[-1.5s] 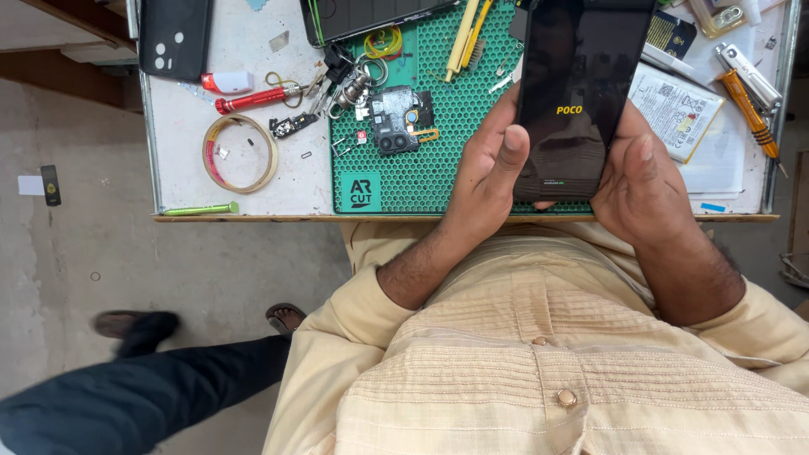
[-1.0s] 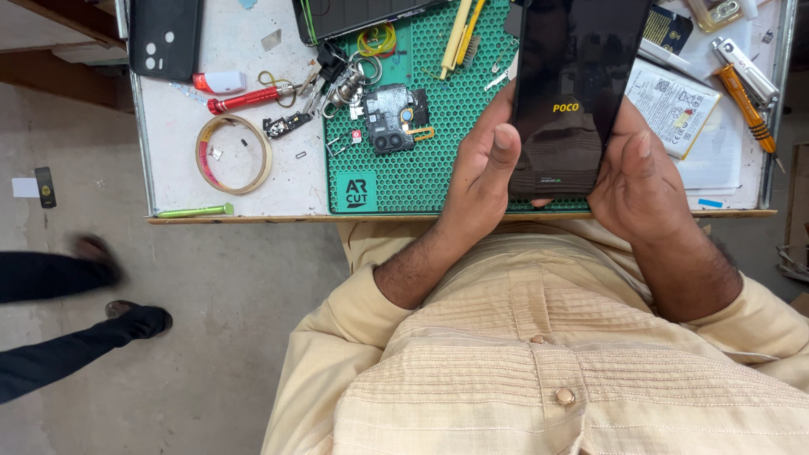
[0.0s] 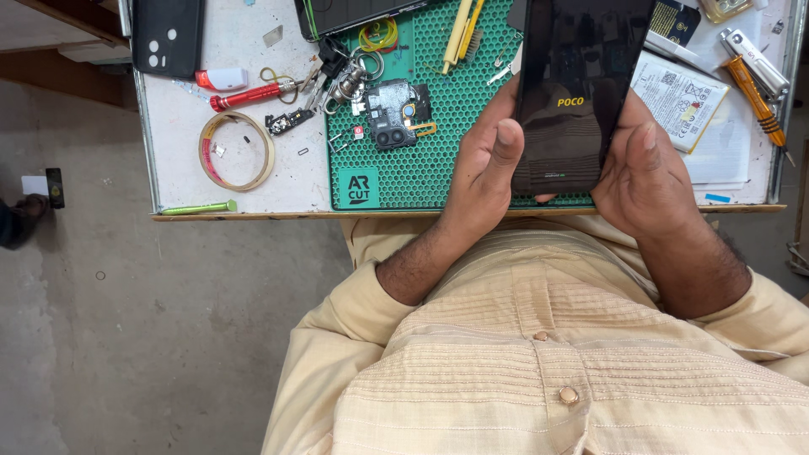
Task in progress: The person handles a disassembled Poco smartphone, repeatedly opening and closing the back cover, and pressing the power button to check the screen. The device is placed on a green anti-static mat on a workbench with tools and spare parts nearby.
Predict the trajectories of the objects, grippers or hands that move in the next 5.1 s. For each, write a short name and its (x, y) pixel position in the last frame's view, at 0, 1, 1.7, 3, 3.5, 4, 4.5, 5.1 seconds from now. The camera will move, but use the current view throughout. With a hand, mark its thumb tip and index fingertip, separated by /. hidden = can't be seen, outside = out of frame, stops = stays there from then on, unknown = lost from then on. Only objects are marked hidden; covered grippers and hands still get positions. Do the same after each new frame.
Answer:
black Poco smartphone: (576, 80) (587, 76) (597, 86) (605, 92) (607, 95) (608, 95) (606, 100) (603, 100)
left hand: (508, 134)/(532, 74) (517, 123)/(542, 68) (535, 132)/(566, 69) (540, 140)/(567, 75) (539, 142)/(565, 84) (538, 139)/(573, 78) (538, 122)/(577, 72) (534, 120)/(570, 73)
right hand: (660, 130)/(569, 78) (677, 120)/(577, 75) (689, 131)/(598, 82) (698, 134)/(601, 86) (700, 140)/(598, 90) (701, 137)/(598, 90) (719, 132)/(603, 84) (709, 132)/(600, 88)

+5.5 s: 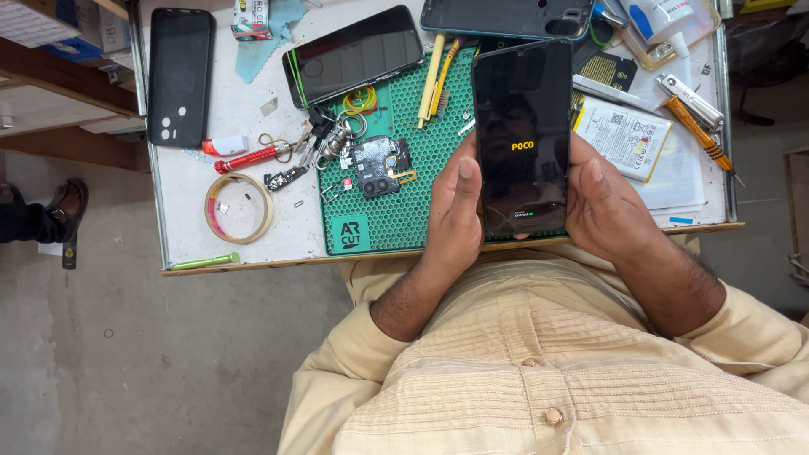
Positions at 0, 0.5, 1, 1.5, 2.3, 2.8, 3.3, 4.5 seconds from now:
right hand: (605, 162)/(526, 129) (592, 162)/(519, 136) (587, 161)/(517, 134) (588, 162)/(514, 130) (596, 164)/(524, 132) stops

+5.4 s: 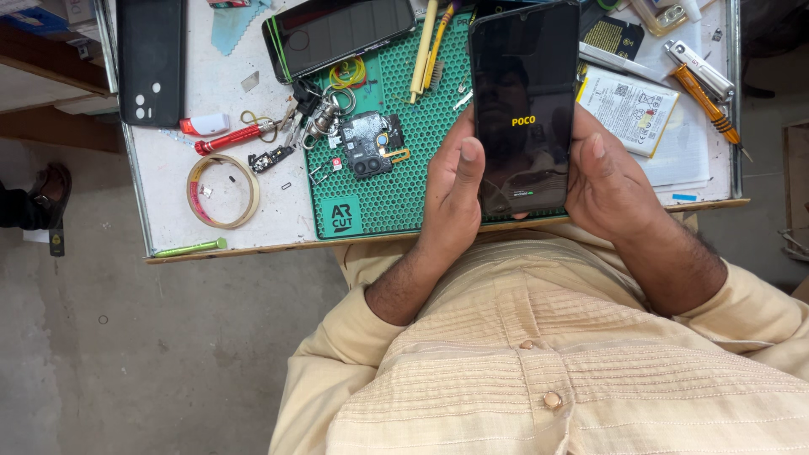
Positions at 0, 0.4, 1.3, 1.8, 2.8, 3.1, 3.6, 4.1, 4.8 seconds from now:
right hand: (603, 138)/(530, 100) (607, 135)/(530, 98) (607, 156)/(541, 101) (605, 156)/(540, 97) (583, 157)/(527, 98) (584, 160)/(526, 101) (587, 152)/(523, 92) (599, 155)/(534, 98) (600, 154)/(533, 97)

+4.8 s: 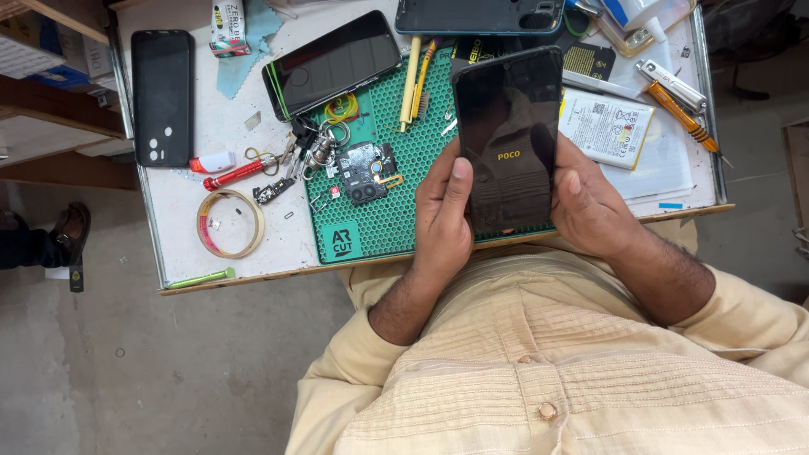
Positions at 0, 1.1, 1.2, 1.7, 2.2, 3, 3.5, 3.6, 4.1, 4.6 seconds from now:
black Poco smartphone: (508, 140) (522, 148) (521, 143) (525, 120) (522, 119) (520, 121) (519, 126) (521, 129) (510, 138) (498, 148)
left hand: (459, 164)/(477, 131) (472, 161)/(493, 129) (475, 154)/(490, 122) (473, 136)/(488, 105) (469, 131)/(485, 100) (467, 131)/(481, 100) (468, 135)/(491, 102) (464, 136)/(487, 105) (459, 144)/(490, 114) (445, 166)/(466, 131)
right hand: (578, 175)/(516, 123) (584, 171)/(526, 125) (585, 159)/(522, 122) (542, 169)/(524, 118) (535, 169)/(522, 114) (533, 174)/(519, 119) (532, 183)/(520, 127) (531, 187)/(516, 129) (526, 196)/(512, 130) (558, 188)/(505, 139)

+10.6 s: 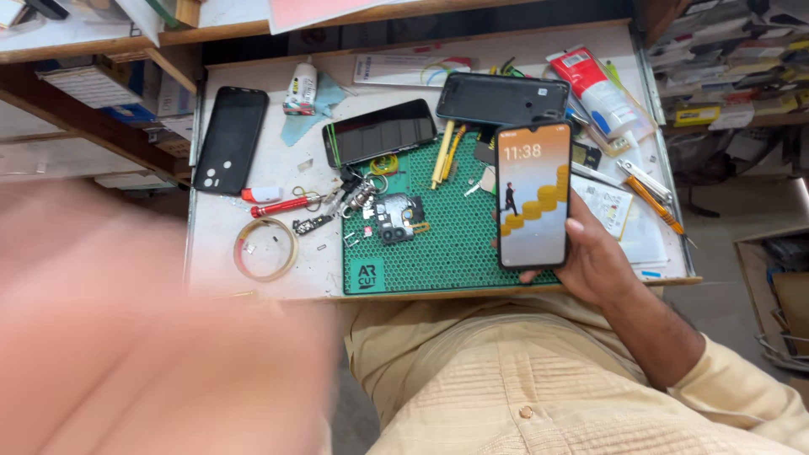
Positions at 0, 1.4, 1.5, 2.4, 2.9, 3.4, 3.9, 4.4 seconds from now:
black Poco smartphone: (533, 196) (523, 184) (524, 184) (528, 184) (544, 183) (645, 142) (640, 144) (636, 146)
right hand: (571, 219)/(536, 173) (575, 197)/(519, 179) (576, 196)/(519, 179) (579, 198)/(525, 180) (598, 185)/(539, 173) (669, 199)/(624, 142) (661, 199)/(619, 140) (658, 201)/(614, 142)

